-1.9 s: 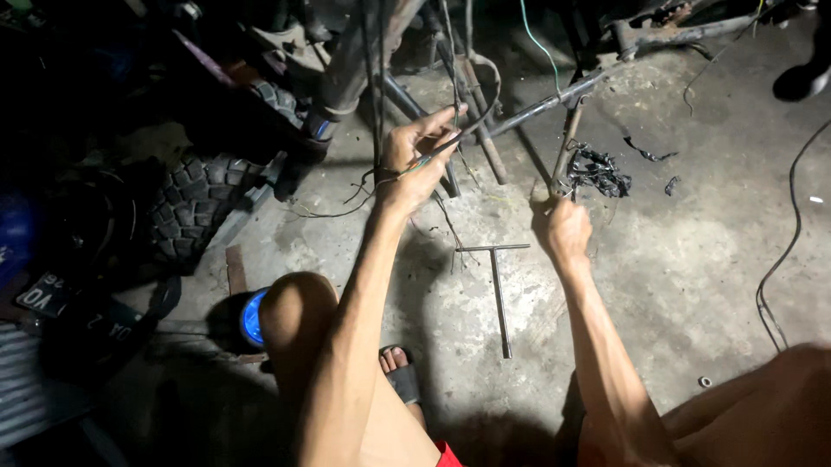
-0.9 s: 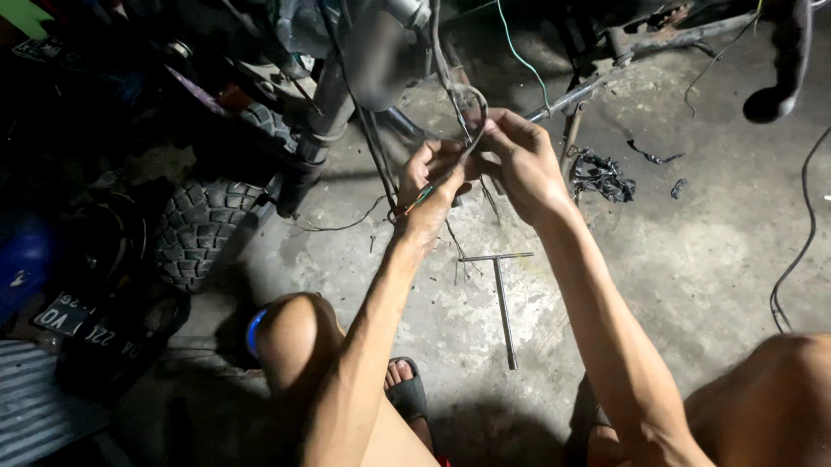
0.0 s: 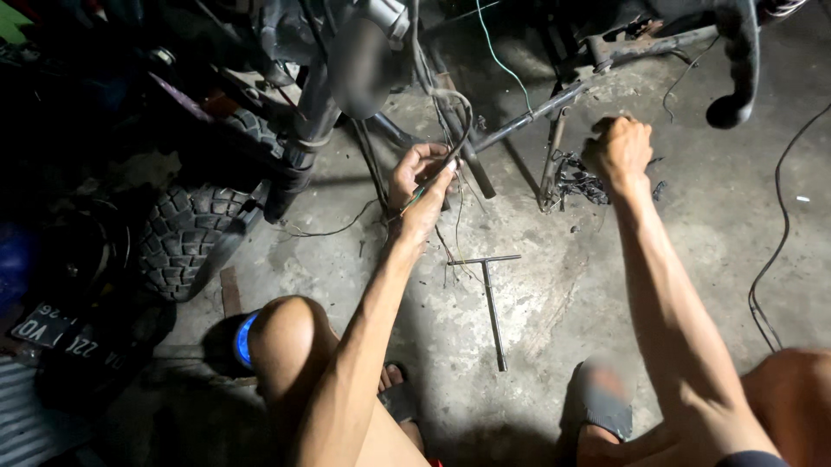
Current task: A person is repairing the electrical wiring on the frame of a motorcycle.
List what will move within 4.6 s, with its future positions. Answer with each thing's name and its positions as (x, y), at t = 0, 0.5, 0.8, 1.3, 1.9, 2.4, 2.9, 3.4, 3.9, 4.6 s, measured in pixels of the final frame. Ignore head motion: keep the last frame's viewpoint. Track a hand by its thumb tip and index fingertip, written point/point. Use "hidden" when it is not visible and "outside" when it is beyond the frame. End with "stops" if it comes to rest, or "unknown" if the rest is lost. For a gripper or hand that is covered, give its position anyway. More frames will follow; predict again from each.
thin multicolored wire bundle with black tape: (453, 150) (468, 142) (456, 143) (431, 143) (427, 142) (428, 141) (434, 142) (437, 141) (438, 143) (438, 148)
gray sheathed cable with colored wire ends: (466, 132) (472, 130) (463, 132) (449, 128) (455, 123) (458, 124) (463, 123) (465, 126) (480, 139) (467, 131)
left hand: (455, 164)/(449, 152) (457, 168)/(462, 152) (443, 141)/(441, 138) (420, 124)/(428, 133) (422, 124)/(385, 97) (430, 110)/(409, 86) (423, 109)/(424, 105) (400, 120)/(377, 103) (445, 119)/(413, 86) (422, 119)/(402, 97)
right hand: (590, 139)/(598, 131) (459, 133)/(452, 142) (452, 135)/(440, 130) (441, 151)/(434, 143) (426, 166)/(415, 162) (433, 161)/(423, 158) (434, 164)/(424, 162) (437, 165)/(430, 153) (435, 172)/(424, 151) (436, 168)/(424, 175)

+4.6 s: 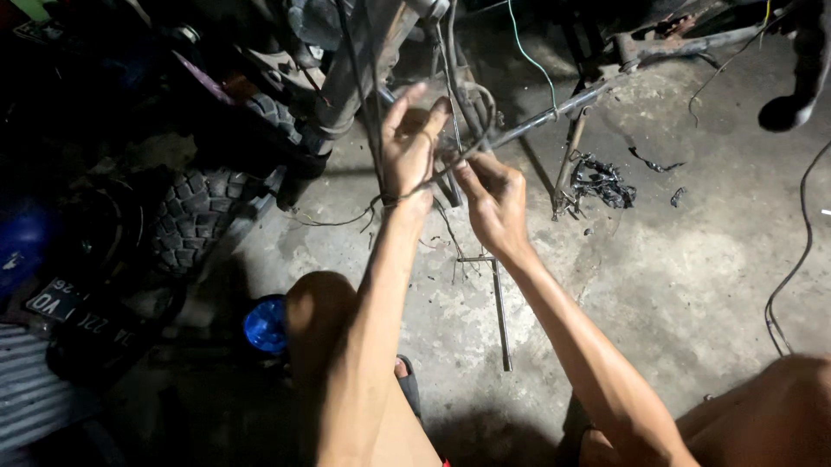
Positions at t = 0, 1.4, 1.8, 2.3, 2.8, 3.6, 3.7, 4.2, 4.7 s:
gray sheathed cable with colored wire ends: (488, 127) (470, 136) (467, 133) (481, 137) (473, 140) (461, 142) (465, 142) (460, 140) (469, 138)
left hand: (443, 113)/(423, 90) (433, 101)/(450, 97) (429, 122)/(415, 119) (470, 103)/(436, 76) (438, 108)/(440, 109) (441, 121)/(429, 76) (443, 117)/(433, 71) (421, 99)/(434, 96) (431, 88)/(424, 65)
right hand: (456, 163)/(443, 169) (463, 159)/(453, 160) (458, 162)/(449, 166) (457, 158)/(452, 177) (466, 147)/(454, 158) (456, 159)/(448, 175) (458, 160)/(448, 175) (457, 163)/(442, 169) (458, 167)/(446, 181)

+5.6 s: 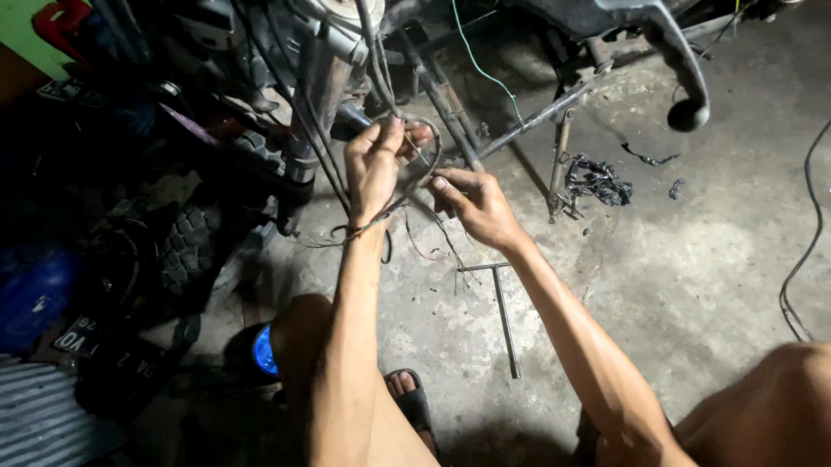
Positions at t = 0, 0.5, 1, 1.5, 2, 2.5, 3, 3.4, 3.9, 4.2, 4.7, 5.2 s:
gray sheathed cable with colored wire ends: (436, 156) (444, 153) (427, 157) (430, 152) (437, 153) (446, 155) (433, 152) (437, 159) (454, 142) (432, 147) (433, 150) (443, 146)
left hand: (405, 114)/(417, 124) (411, 118)/(392, 102) (397, 129)/(397, 88) (396, 116)/(388, 106) (397, 103)/(424, 91) (387, 107)/(394, 107) (411, 88)/(412, 76) (386, 122)/(395, 108) (418, 103)/(400, 80) (410, 112)/(413, 72) (384, 109)/(392, 101) (414, 101)/(404, 82)
right hand: (434, 181)/(422, 186) (422, 191)/(418, 206) (423, 190)/(416, 201) (435, 191)/(425, 193) (426, 191)/(416, 197) (440, 184)/(440, 200) (430, 188)/(428, 206) (441, 185)/(441, 202) (435, 189)/(435, 205) (430, 190)/(426, 203) (451, 179)/(442, 176) (441, 192)/(438, 205)

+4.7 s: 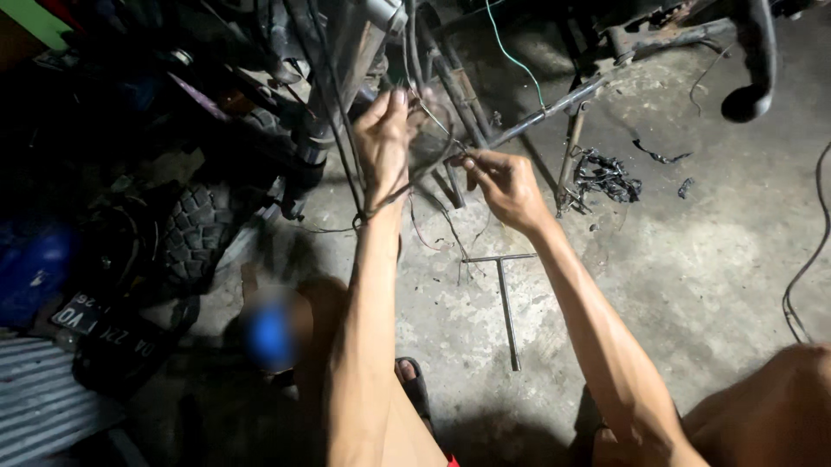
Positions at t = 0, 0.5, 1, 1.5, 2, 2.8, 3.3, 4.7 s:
thin multicolored wire bundle with black tape: (444, 130) (446, 130) (442, 136) (469, 126) (446, 143) (458, 126) (443, 118) (442, 87)
gray sheathed cable with colored wire ends: (451, 137) (460, 134) (460, 139) (463, 144) (458, 143) (477, 101) (475, 96) (473, 135)
left hand: (402, 93)/(410, 85) (432, 86)/(423, 65) (428, 83)/(436, 77) (441, 226)/(442, 224) (452, 198)/(436, 159) (441, 80)/(425, 68) (424, 73)/(414, 63) (439, 92)/(434, 88)
right hand: (467, 168)/(457, 165) (456, 181)/(452, 195) (454, 179)/(447, 182) (487, 157)/(479, 166) (465, 185)/(468, 186) (640, 176)/(639, 169) (644, 172)/(631, 172) (443, 64)/(430, 72)

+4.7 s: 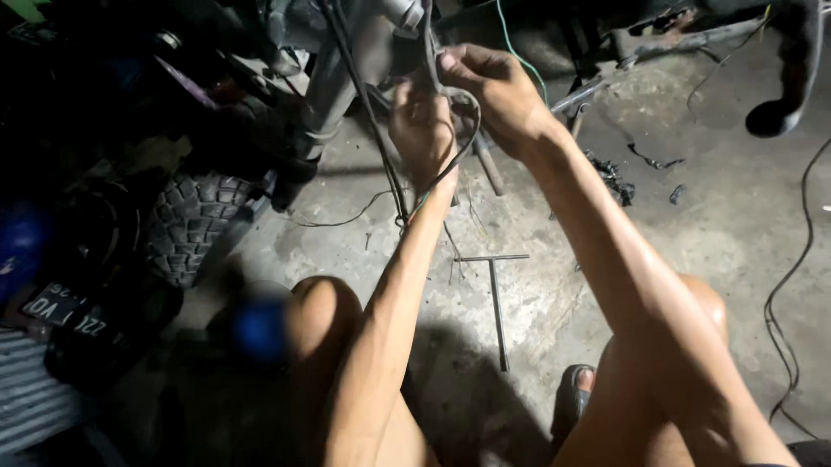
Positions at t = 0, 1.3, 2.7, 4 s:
gray sheathed cable with colored wire ends: (474, 132) (460, 145) (471, 145) (453, 140)
left hand: (441, 86)/(435, 81) (434, 125)/(442, 103) (454, 89)/(444, 74) (446, 89)/(439, 59)
right hand: (447, 56)/(433, 64) (443, 72)/(472, 69) (453, 79)/(467, 83) (449, 81)/(455, 80)

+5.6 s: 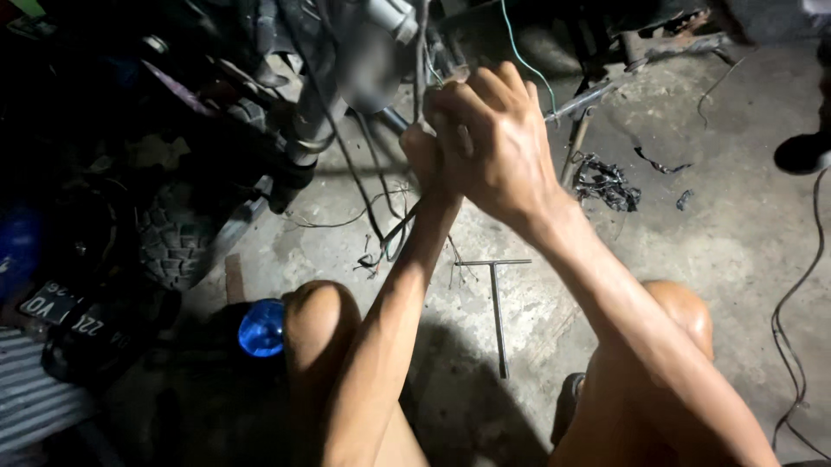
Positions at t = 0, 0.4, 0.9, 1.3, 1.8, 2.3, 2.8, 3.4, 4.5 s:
thin multicolored wire bundle with black tape: (448, 78) (456, 84) (468, 100) (443, 92) (445, 88) (449, 93) (442, 102) (448, 90) (441, 94)
gray sheathed cable with colored wire ends: (421, 110) (463, 155) (467, 163) (420, 103) (432, 116) (460, 137) (445, 151) (461, 152) (463, 158)
left hand: (432, 123)/(436, 120) (459, 107)/(468, 97) (474, 124)/(502, 158) (441, 124)/(440, 123) (436, 82)/(441, 84) (459, 93)/(457, 82) (419, 80)/(423, 68) (444, 87)/(449, 74) (432, 65)/(443, 39)
right hand: (446, 110)/(440, 110) (484, 50)/(470, 54) (460, 82)/(436, 73) (458, 122)/(453, 115) (457, 105)/(450, 100) (459, 120)/(448, 119) (443, 122)/(448, 50) (458, 139)/(453, 72) (469, 145)/(451, 74)

